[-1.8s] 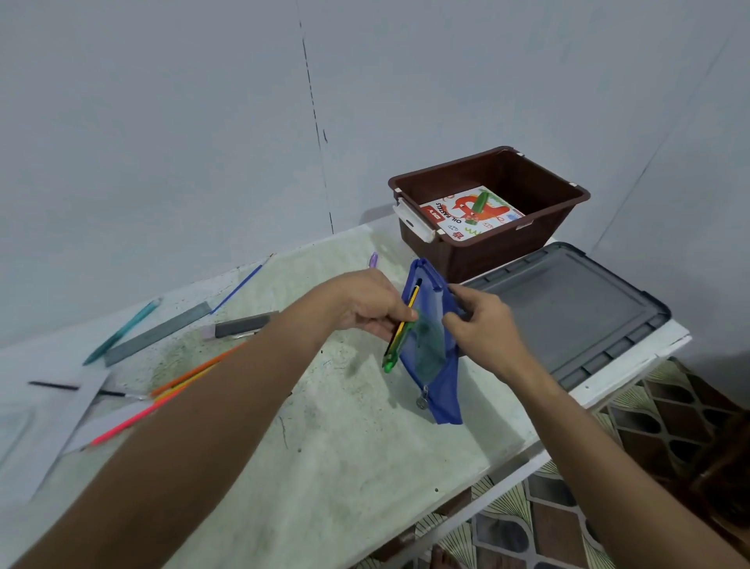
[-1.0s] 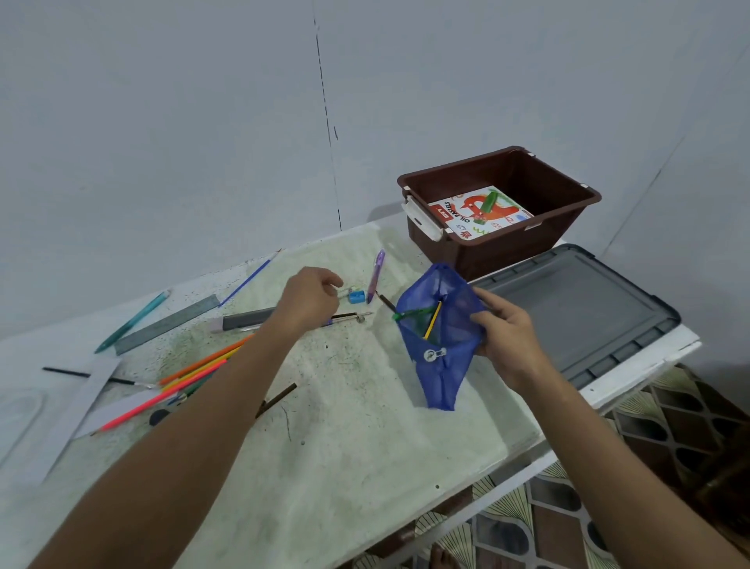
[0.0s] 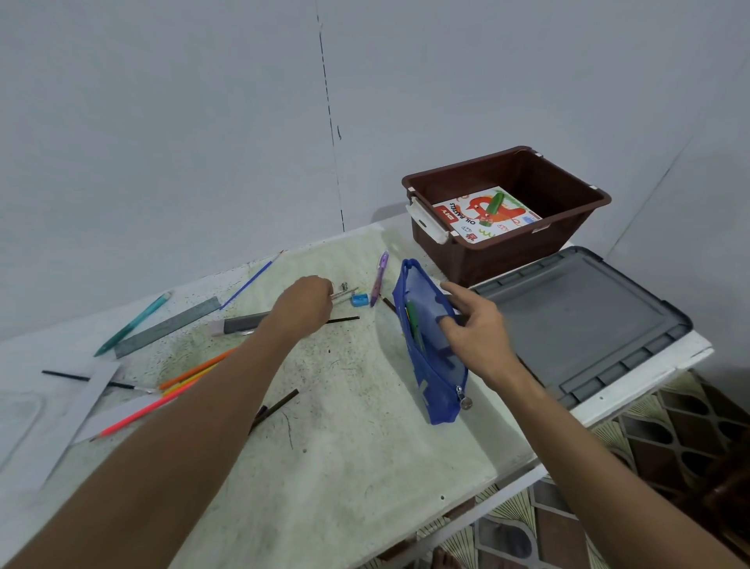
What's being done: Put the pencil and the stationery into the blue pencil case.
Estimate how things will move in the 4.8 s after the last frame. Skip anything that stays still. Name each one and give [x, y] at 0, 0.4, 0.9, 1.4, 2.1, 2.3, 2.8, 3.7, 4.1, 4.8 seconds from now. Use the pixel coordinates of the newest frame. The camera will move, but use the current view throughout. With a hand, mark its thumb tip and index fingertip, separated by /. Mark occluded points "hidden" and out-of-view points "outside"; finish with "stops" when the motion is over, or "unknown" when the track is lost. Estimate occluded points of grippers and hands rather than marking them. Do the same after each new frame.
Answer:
blue mesh pencil case: [430, 341] [411, 343] [406, 343] [411, 345] [414, 344] [414, 343] [411, 346] [395, 349] [390, 350] [363, 345]
yellow-black pencil and green pen: [414, 325] [410, 341] [407, 340] [421, 334] [423, 333] [423, 333] [423, 334] hidden hidden hidden
metal drawing compass: [342, 293] [339, 301] [364, 324] [411, 349] [413, 345] [413, 344] [412, 343] hidden hidden hidden
pale green pen: [341, 289] [335, 306] [345, 345] [416, 336] [438, 315] [439, 310] [438, 323] [374, 359] [360, 359] hidden
small blue sharpener: [360, 300] [360, 300] [360, 300] [360, 300] [361, 287] [380, 280] [360, 280] [361, 322] [367, 336] [327, 349]
purple pen: [380, 278] [380, 278] [380, 278] [380, 278] [380, 278] [395, 260] [383, 274] [358, 347] [355, 348] [282, 359]
left hand: [323, 295]/[326, 303] [329, 308]/[328, 310] [384, 319]/[370, 323] [353, 284]/[358, 283] [365, 292]/[353, 291] [380, 282]/[374, 285] [360, 287]/[356, 284] [369, 326]/[361, 327] [365, 334]/[338, 312] [329, 349]/[315, 346]
right hand: [443, 315]/[436, 282] [426, 310]/[427, 284] [423, 312]/[422, 287] [443, 313]/[435, 294] [450, 316]/[443, 293] [448, 317]/[445, 293] [440, 318]/[432, 297] [420, 318]/[402, 298] [416, 318]/[400, 296] [390, 307]/[373, 284]

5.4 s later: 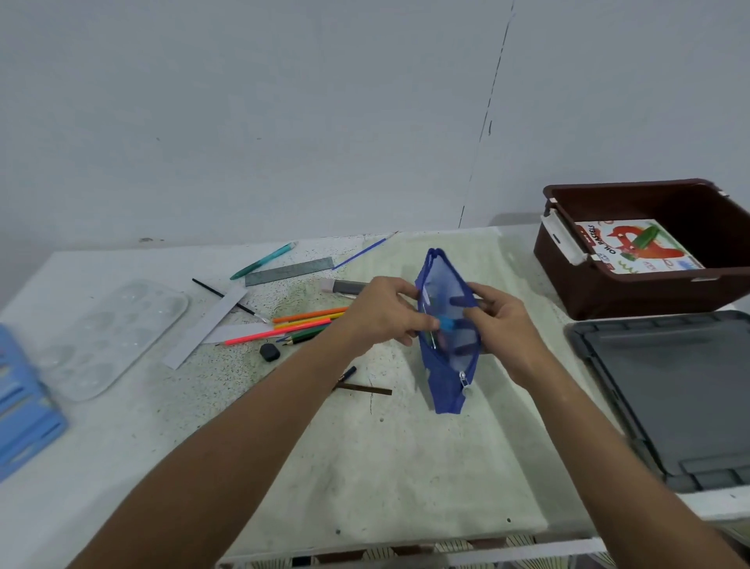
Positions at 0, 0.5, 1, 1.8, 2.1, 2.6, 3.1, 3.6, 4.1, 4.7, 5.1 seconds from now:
blue mesh pencil case: [448, 331] [430, 337] [426, 337] [415, 333] [412, 335] [421, 341] [424, 340] [432, 336] [431, 338] [422, 340] [415, 342]
small blue sharpener: [446, 325] [432, 330] [425, 330] [416, 326] [418, 326] [422, 328] [427, 330] [431, 331] [428, 333] [425, 334] [419, 336]
purple pen: [434, 313] [423, 306] [415, 304] [401, 307] [402, 315] hidden hidden hidden [409, 314] [406, 315] [400, 318]
teal pen: [262, 260] [262, 260] [280, 251] [283, 264] [357, 284] [415, 326] [421, 314] [420, 314] [420, 312] [417, 313] [412, 319]
grey metal ruler: [289, 271] [304, 267] [289, 284] [265, 262] [323, 275] [398, 340] hidden hidden hidden hidden hidden
clear pencil lead case: [346, 287] [346, 287] [346, 287] [346, 287] [346, 287] [346, 287] [346, 287] [346, 287] [362, 290] [314, 296] [275, 345]
left hand: [439, 324]/[423, 301] [289, 273]/[290, 258] [293, 287]/[290, 280] [253, 273]/[248, 267] [338, 285]/[340, 296] [419, 315]/[413, 320] [417, 338]/[416, 314] [411, 310]/[414, 306] [332, 293]/[339, 283] [293, 309]/[290, 303] [281, 359]/[263, 363]
right hand: [466, 307]/[460, 284] [448, 313]/[435, 291] [439, 313]/[441, 277] [426, 310]/[425, 276] [430, 309]/[420, 287] [444, 306]/[428, 292] [442, 306]/[438, 282] [446, 310]/[438, 292] [454, 313]/[446, 295] [434, 321]/[434, 296] [420, 331]/[427, 298]

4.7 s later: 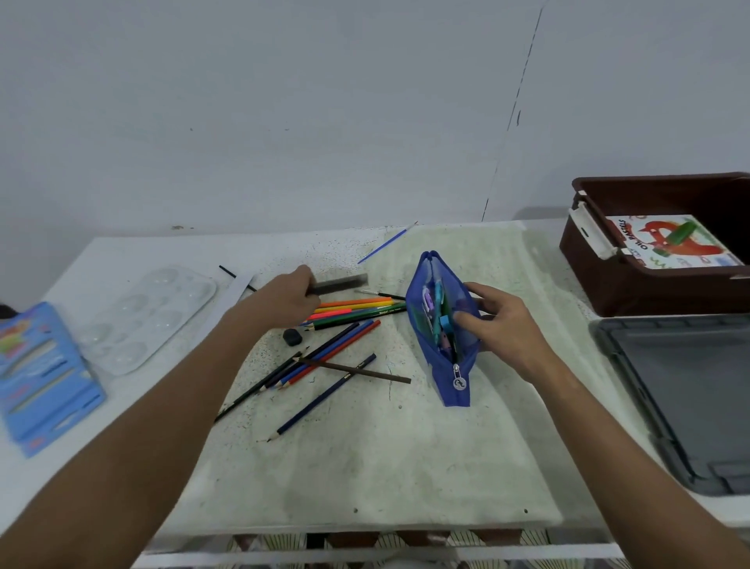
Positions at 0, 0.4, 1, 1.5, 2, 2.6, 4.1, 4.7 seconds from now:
blue mesh pencil case: [443, 328] [435, 331] [435, 333] [441, 334] [442, 331] [432, 339] [393, 332] [391, 334]
small blue sharpener: [445, 323] [439, 325] [439, 325] [440, 324] [441, 323] [432, 342] [397, 335] [395, 337]
purple pen: [428, 303] [423, 304] [424, 306] [425, 302] [425, 300] hidden [388, 307] [387, 306]
teal pen: [438, 303] [432, 308] [433, 310] [431, 322] [433, 308] [429, 320] [396, 312] [393, 313]
clear pencil lead case: [336, 284] [297, 329] [393, 297] [429, 294] hidden hidden hidden hidden
black eraser: [292, 337] hidden hidden hidden hidden hidden [380, 314] [379, 314]
white paper strips: [233, 296] [233, 296] [233, 296] [233, 296] [233, 296] [233, 296] [229, 295] [249, 318]
left hand: [316, 296]/[313, 290] [303, 343]/[286, 346] [386, 316]/[360, 331] [427, 303]/[403, 304] [409, 296]/[386, 298] [417, 303]/[412, 307] [236, 329]/[219, 311] [234, 349]/[239, 322]
right hand: [455, 311]/[456, 285] [441, 320]/[449, 286] [441, 324]/[448, 287] [446, 325]/[450, 286] [462, 318]/[462, 287] [450, 328]/[434, 310] [425, 316]/[405, 300] [405, 321]/[405, 288]

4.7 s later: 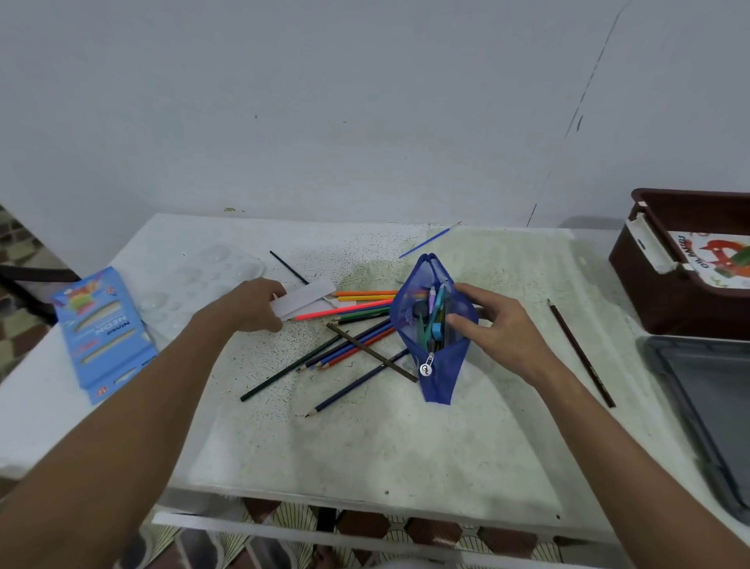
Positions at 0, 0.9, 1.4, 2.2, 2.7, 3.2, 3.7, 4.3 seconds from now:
blue mesh pencil case: [434, 327] [439, 329] [440, 330] [464, 333] [476, 340] [539, 389] [528, 388] [538, 396]
white paper strips: [301, 298] [352, 259] [424, 296] [463, 318] [470, 326] [541, 385] [550, 393] [547, 399]
left hand: [278, 327]/[284, 303] [332, 290]/[337, 289] [424, 297]/[423, 306] [451, 312]/[440, 326] [495, 364]/[470, 347] [537, 385]/[495, 378] [500, 339]/[456, 326] [487, 369]/[473, 345]
right hand: [449, 316]/[451, 284] [454, 332]/[455, 288] [452, 332]/[456, 286] [487, 346]/[493, 301] [506, 367]/[495, 344] [592, 394]/[577, 381] [555, 459]/[570, 386] [603, 406]/[602, 376]

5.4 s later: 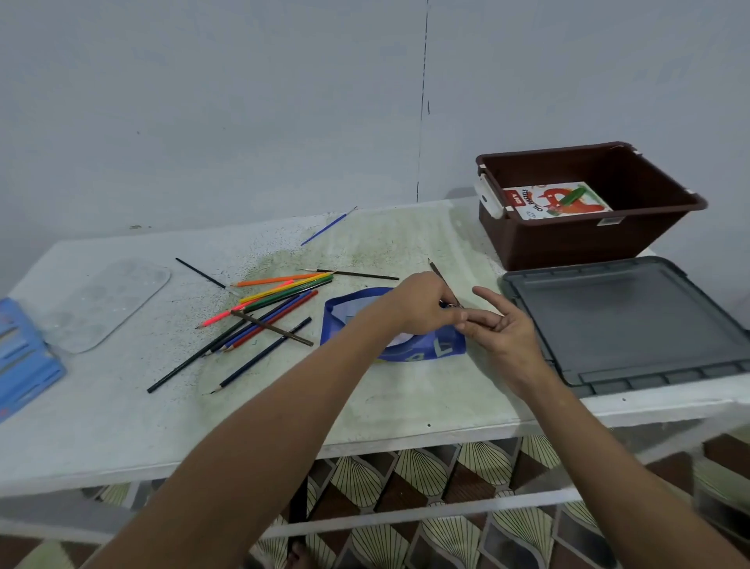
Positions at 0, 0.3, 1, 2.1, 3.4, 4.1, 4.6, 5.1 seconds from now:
blue mesh pencil case: [396, 332] [397, 329] [389, 329] [369, 306] [508, 165] [546, 175] [564, 190] [580, 199]
white paper strips: [359, 312] [357, 309] [390, 329] [362, 305] hidden hidden hidden hidden
oil pastel box: [557, 201] [557, 201] [557, 201] [557, 201] [561, 210] [604, 183] [581, 167] [581, 169]
left hand: [466, 310]/[455, 317] [449, 299]/[452, 300] [417, 293]/[416, 284] [334, 310]/[325, 269] [491, 162]/[488, 147] [520, 168]/[514, 156] [558, 192]/[546, 185] [566, 208]/[531, 179]
right hand: [460, 328]/[468, 287] [458, 318]/[461, 289] [441, 302]/[443, 298] [392, 313]/[420, 282] [595, 232]/[581, 187] [606, 187]/[597, 180] [610, 163]/[606, 163] [610, 166]/[608, 164]

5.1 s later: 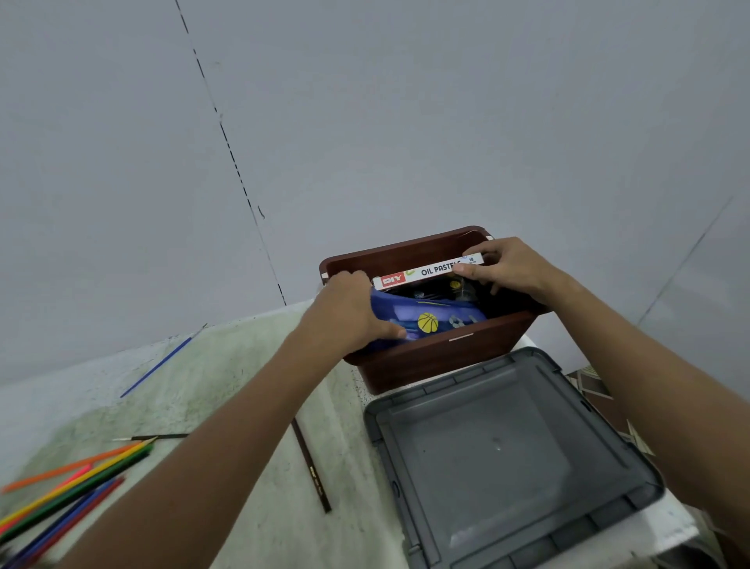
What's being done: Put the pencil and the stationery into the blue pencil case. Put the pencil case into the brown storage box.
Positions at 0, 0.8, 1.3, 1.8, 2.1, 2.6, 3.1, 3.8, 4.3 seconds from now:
oil pastel box: [429, 271] [424, 304] [423, 305] [399, 307] stops
left hand: [410, 332]/[370, 296] [395, 336]/[380, 311] [389, 339]/[373, 318] [243, 342]/[235, 325] outside outside outside outside outside/[107, 539]
right hand: [454, 268]/[457, 260] [459, 321]/[459, 288] [460, 325]/[460, 290] [254, 352]/[260, 310] outside outside outside outside/[28, 458] outside/[214, 509]

